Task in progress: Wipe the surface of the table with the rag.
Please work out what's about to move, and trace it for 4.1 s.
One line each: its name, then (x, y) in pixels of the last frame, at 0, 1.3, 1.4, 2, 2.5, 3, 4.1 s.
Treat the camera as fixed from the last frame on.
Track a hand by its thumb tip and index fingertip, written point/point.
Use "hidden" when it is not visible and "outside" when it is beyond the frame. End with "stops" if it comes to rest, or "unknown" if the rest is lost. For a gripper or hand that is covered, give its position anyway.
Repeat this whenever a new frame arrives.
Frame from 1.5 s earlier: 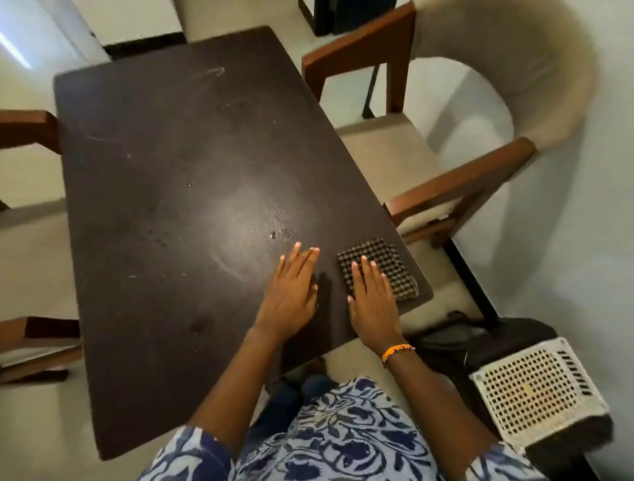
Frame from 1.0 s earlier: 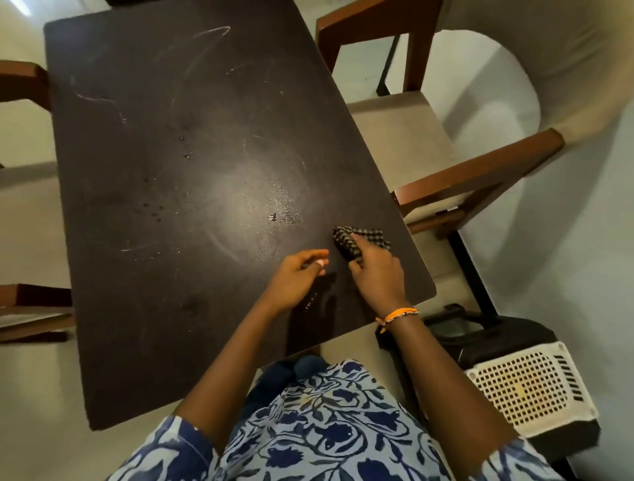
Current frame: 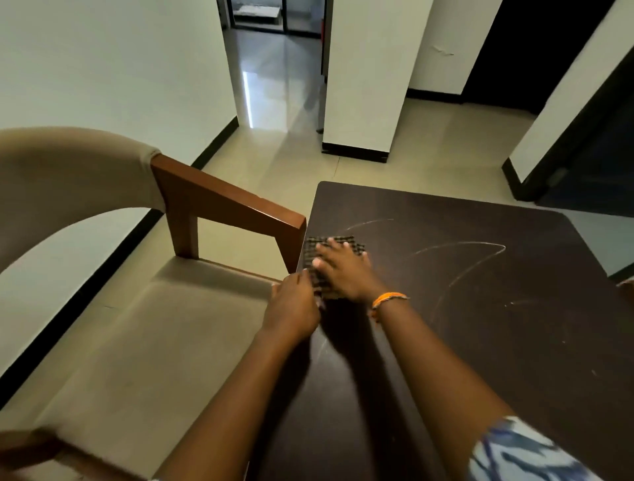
dark checkered rag: (335, 262) (399, 200) (415, 203) (398, 205) (335, 218) (509, 246) (578, 255)
left hand: (319, 299)/(316, 276) (334, 269)/(318, 240) (334, 269)/(320, 241) (336, 270)/(318, 251) (334, 271)/(321, 243) (425, 289)/(405, 245) (462, 285)/(441, 259)
right hand: (315, 261)/(318, 245) (383, 200)/(387, 185) (395, 199)/(404, 187) (379, 208)/(381, 190) (310, 223)/(306, 205) (487, 244)/(489, 226) (553, 246)/(556, 231)

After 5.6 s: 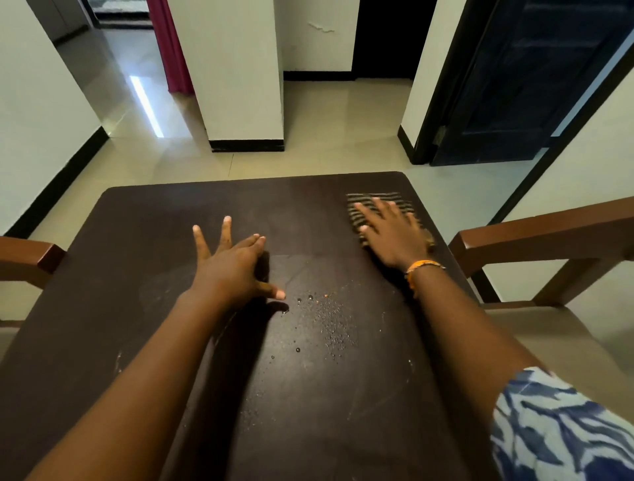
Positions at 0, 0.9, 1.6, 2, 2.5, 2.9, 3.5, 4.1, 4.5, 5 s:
dark checkered rag: (386, 220) (431, 254) (358, 273) (416, 275) (365, 274) (309, 275) (280, 260) (140, 231) (199, 234) (89, 275)
left hand: (287, 290)/(263, 229) (260, 327)/(243, 251) (262, 325)/(225, 256) (262, 326)/(225, 259) (262, 325)/(230, 264) (195, 307)/(166, 261) (21, 347)/(14, 324) (12, 341)/(21, 316) (6, 346)/(19, 317) (4, 347)/(23, 320)
right hand: (363, 224)/(359, 201) (404, 256)/(404, 228) (333, 283)/(328, 250) (386, 276)/(390, 244) (340, 283)/(342, 248) (274, 283)/(287, 248) (254, 271)/(263, 237) (103, 239)/(116, 211) (173, 243)/(182, 215) (45, 290)/(57, 254)

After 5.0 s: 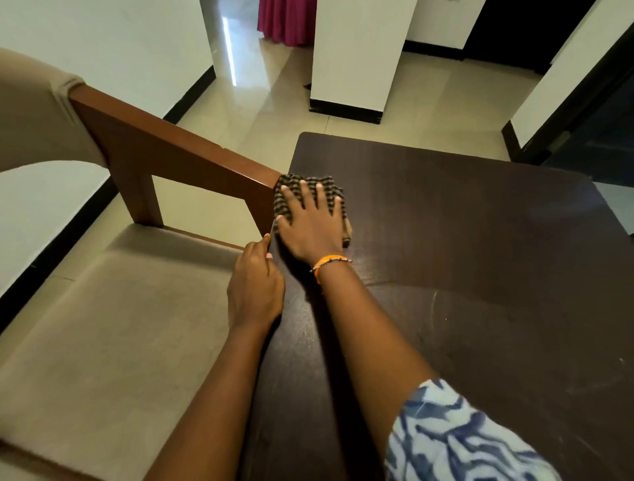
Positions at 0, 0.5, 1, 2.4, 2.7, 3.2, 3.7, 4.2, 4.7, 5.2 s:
dark checkered rag: (311, 208) (458, 227) (299, 240) (430, 268) (306, 261) (607, 307) (483, 294) outside (585, 284) outside
left hand: (266, 251)/(269, 233) (265, 248)/(270, 235) (238, 262)/(247, 244) (259, 280)/(226, 262) (261, 281)/(242, 251) (439, 336)/(430, 277) (453, 317)/(456, 279) (519, 379)/(508, 327) (532, 401)/(514, 326) (533, 402)/(513, 330)
right hand: (282, 213)/(287, 184) (432, 232)/(440, 206) (269, 251)/(267, 217) (399, 271)/(409, 238) (276, 277)/(271, 241) (575, 309)/(579, 276) (452, 309)/(448, 268) outside (564, 289)/(557, 253) outside

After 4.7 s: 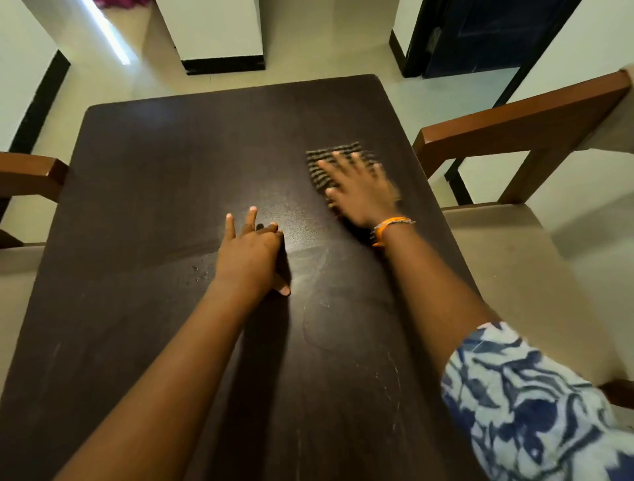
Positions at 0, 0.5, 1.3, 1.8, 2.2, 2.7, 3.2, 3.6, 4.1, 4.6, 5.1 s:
dark checkered rag: (347, 177) (437, 225) (437, 233) (299, 260) (435, 246) (191, 277) (265, 261) (45, 291) (238, 239) (64, 242) (225, 278)
left hand: (289, 286)/(282, 231) (290, 286)/(280, 235) (256, 308)/(258, 243) (259, 324)/(242, 233) (260, 323)/(234, 236) (161, 350)/(107, 274) (70, 338)/(19, 297) outside (9, 361)/(17, 321) (15, 359)/(27, 326) (36, 413)/(29, 358)
right hand: (330, 186)/(322, 157) (412, 234)/(414, 201) (414, 244)/(415, 207) (268, 297)/(258, 257) (407, 259)/(414, 221) (160, 307)/(155, 264) (235, 275)/(245, 236) (10, 325)/(6, 284) (213, 252)/(225, 217) (36, 265)/(32, 233) (204, 297)/(205, 254)

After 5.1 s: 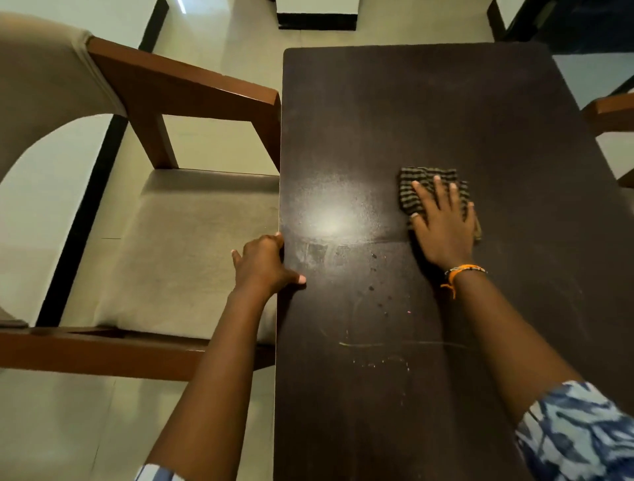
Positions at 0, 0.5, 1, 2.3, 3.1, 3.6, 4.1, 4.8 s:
dark checkered rag: (436, 202) (300, 222) (473, 219) (466, 215) (497, 195) (589, 184) outside (484, 242)
left hand: (306, 277)/(286, 240) (281, 264)/(272, 244) (302, 257)/(286, 237) (452, 272)/(438, 236) (499, 296)/(492, 239) (500, 294)/(495, 232) (493, 286)/(494, 234) (474, 302)/(448, 229)
right hand: (414, 215)/(418, 182) (281, 250)/(270, 217) (448, 229)/(457, 197) (444, 237)/(441, 204) (473, 213)/(472, 179) (567, 187)/(574, 157) (618, 311)/(622, 270) (465, 271)/(457, 229)

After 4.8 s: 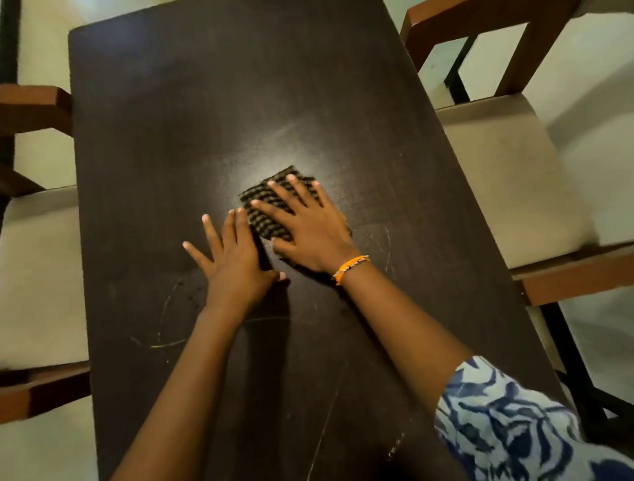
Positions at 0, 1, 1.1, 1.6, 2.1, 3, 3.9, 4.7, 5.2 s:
dark checkered rag: (289, 205) (410, 199) (453, 192) (300, 233) (332, 216) (225, 258) (94, 231) (246, 286) (120, 355)
left hand: (283, 270)/(235, 204) (297, 280)/(255, 214) (297, 279)/(257, 213) (253, 297)/(215, 247) (164, 323)/(127, 284) (80, 359)/(75, 318) (62, 342)/(83, 330) (91, 386)/(88, 358) (81, 411)/(79, 372)
right hand: (274, 240)/(257, 199) (387, 215)/(386, 175) (430, 204)/(433, 164) (272, 259)/(267, 216) (318, 237)/(309, 195) (208, 281)/(204, 236) (82, 260)/(57, 229) (232, 308)/(221, 268) (111, 390)/(83, 357)

